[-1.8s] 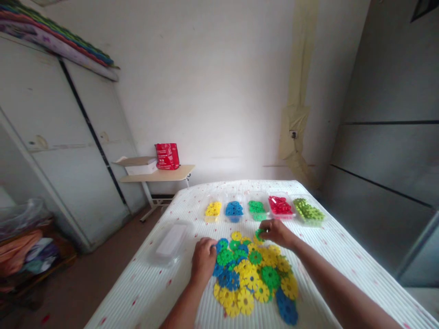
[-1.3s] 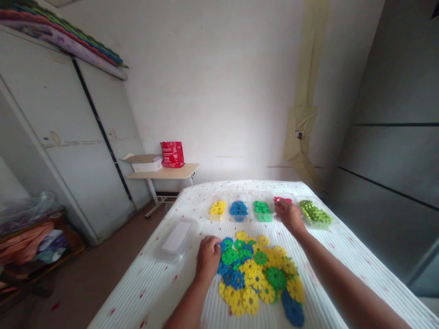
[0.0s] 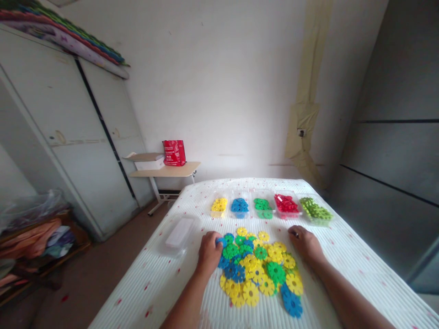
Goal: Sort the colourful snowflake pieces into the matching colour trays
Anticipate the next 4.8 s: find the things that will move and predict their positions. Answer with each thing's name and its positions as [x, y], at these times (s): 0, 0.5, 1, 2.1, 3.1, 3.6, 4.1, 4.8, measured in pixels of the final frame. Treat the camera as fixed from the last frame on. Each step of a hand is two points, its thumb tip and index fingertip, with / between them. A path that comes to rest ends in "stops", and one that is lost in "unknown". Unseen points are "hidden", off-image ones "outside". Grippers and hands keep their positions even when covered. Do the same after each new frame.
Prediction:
blue snowflake piece: [221, 241] [219, 233] [228, 238] [229, 220] hidden hidden hidden hidden
blue snowflake piece: [229, 239] [229, 239] [229, 238] [229, 220] hidden hidden hidden hidden
yellow snowflake piece: hidden hidden hidden hidden hidden [281, 246] [281, 246] [275, 236]
left hand: [218, 244]/[222, 240] [216, 232]/[217, 231] [224, 239]/[225, 237] [227, 217]/[225, 213] [220, 236]/[222, 234] stops
right hand: [292, 235]/[289, 235] [292, 235]/[288, 236] [292, 235]/[288, 236] [292, 235]/[288, 236] [266, 238]/[265, 233] [287, 247]/[280, 240] [286, 252]/[274, 238] [275, 239]/[275, 234]

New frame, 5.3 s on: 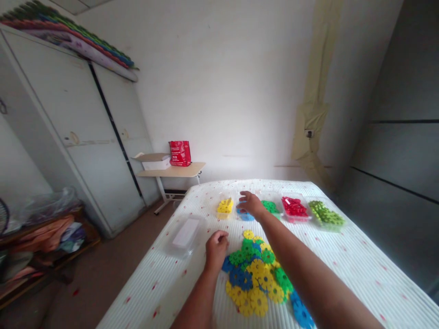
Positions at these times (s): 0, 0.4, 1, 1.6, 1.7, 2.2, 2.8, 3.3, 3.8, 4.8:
blue snowflake piece: [227, 264] [227, 264] [227, 260] [223, 248] [223, 244] [238, 241] [249, 222] hidden hidden hidden
yellow snowflake piece: [248, 235] [248, 235] [248, 235] [248, 235] [248, 235] [248, 235] [248, 235] [248, 235] [249, 233] [281, 253]
left hand: [225, 237]/[228, 235] [227, 239]/[230, 237] [227, 273]/[232, 256] [224, 254]/[224, 250] [225, 248]/[225, 245] [235, 244]/[238, 233] [232, 246]/[231, 228] [229, 242]/[234, 235] [248, 235]/[247, 233] [277, 263]/[285, 254]
right hand: [239, 208]/[237, 197] [285, 223]/[284, 224] [304, 238]/[301, 238] [305, 238]/[301, 238] [304, 238]/[301, 238] [262, 237]/[257, 235] [251, 221]/[250, 220] [288, 226]/[286, 229] [302, 236]/[298, 237] [302, 236]/[298, 237]

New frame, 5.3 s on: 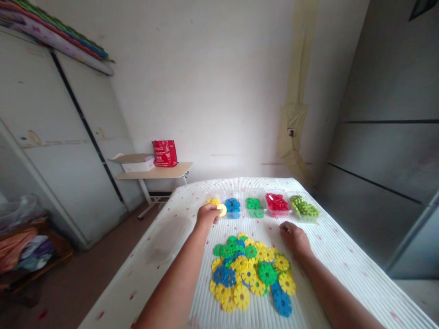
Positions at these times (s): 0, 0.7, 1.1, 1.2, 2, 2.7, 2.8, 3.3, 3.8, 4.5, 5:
green snowflake piece: [267, 272] [267, 272] [267, 273] [268, 273] [269, 274] [270, 274] [270, 274] [272, 276] [268, 256] hidden hidden
left hand: [225, 211]/[223, 210] [208, 239]/[212, 237] [208, 239]/[213, 237] [208, 239]/[212, 237] [207, 239]/[213, 236] [208, 240]/[213, 237] [208, 239]/[213, 237] [208, 240]/[213, 237] [208, 240]/[213, 237] [208, 241]/[213, 238] [231, 261]/[236, 244]
right hand: [284, 230]/[280, 231] [279, 231]/[276, 232] [251, 253]/[250, 247] [253, 256]/[250, 248] [277, 281]/[263, 272] [278, 277]/[272, 273] [279, 277]/[272, 273] [283, 283]/[274, 280] [269, 252]/[265, 249] [285, 226]/[284, 227] [288, 232]/[286, 233]

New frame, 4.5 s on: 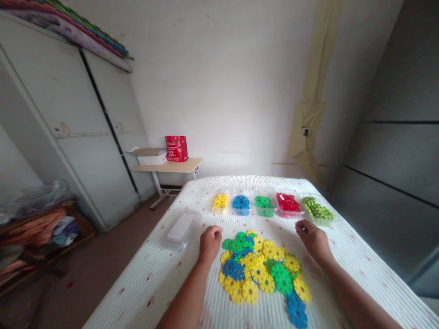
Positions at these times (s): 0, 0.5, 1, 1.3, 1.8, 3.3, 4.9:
left hand: [217, 234]/[223, 232] [240, 255]/[246, 240] [246, 274]/[255, 254] [245, 271]/[252, 257] [243, 261]/[243, 256] [216, 231]/[218, 230] [216, 231]/[218, 230]
right hand: [297, 226]/[295, 227] [299, 233]/[296, 234] [299, 233]/[296, 234] [299, 233]/[296, 234] [299, 233]/[296, 234] [274, 243]/[274, 239] [284, 245]/[283, 247]

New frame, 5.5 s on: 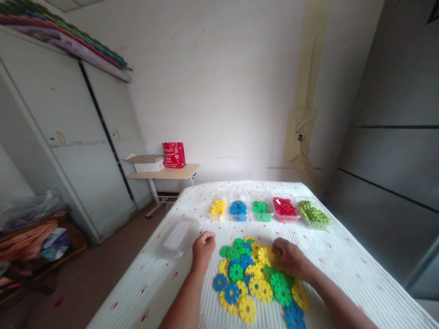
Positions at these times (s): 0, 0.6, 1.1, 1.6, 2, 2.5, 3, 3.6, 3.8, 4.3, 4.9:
blue snowflake piece: hidden hidden hidden [259, 238] [247, 243] [248, 231] hidden hidden hidden hidden hidden
left hand: [214, 239]/[216, 237] [214, 240]/[215, 239] [214, 242]/[215, 241] [214, 242]/[215, 241] [214, 242]/[215, 241] [213, 243]/[215, 241] [213, 243]/[215, 242] [267, 266]/[264, 240] [267, 265]/[265, 249] [266, 261]/[269, 252] [263, 262]/[267, 259]
right hand: [279, 261]/[275, 256] [278, 246]/[274, 245] [277, 256]/[276, 253] [265, 240]/[257, 233] [253, 248]/[244, 243] [251, 231]/[248, 228] [268, 227]/[264, 229] [291, 240]/[286, 239] stops

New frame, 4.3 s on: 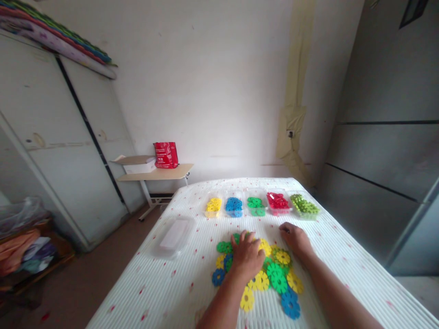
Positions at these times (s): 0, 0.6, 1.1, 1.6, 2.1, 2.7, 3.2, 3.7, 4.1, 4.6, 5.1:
yellow snowflake piece: [265, 248] [266, 249] [214, 201] hidden hidden hidden hidden hidden hidden hidden hidden
left hand: [262, 252]/[264, 244] [259, 253]/[263, 250] [215, 201]/[213, 199] [204, 234]/[205, 232] [204, 236]/[206, 234] [204, 236]/[206, 234] [204, 236]/[207, 234] [205, 236]/[207, 234] [205, 236]/[208, 234] [208, 236]/[211, 235] [233, 260]/[236, 245]
right hand: [284, 232]/[280, 232] [284, 232]/[280, 232] [284, 231]/[280, 232] [279, 230]/[274, 230] [255, 242]/[250, 240] [251, 237]/[249, 233] [260, 239]/[252, 236] [259, 248]/[251, 239] [259, 237]/[258, 234] [274, 208]/[271, 208] [292, 230]/[290, 231]

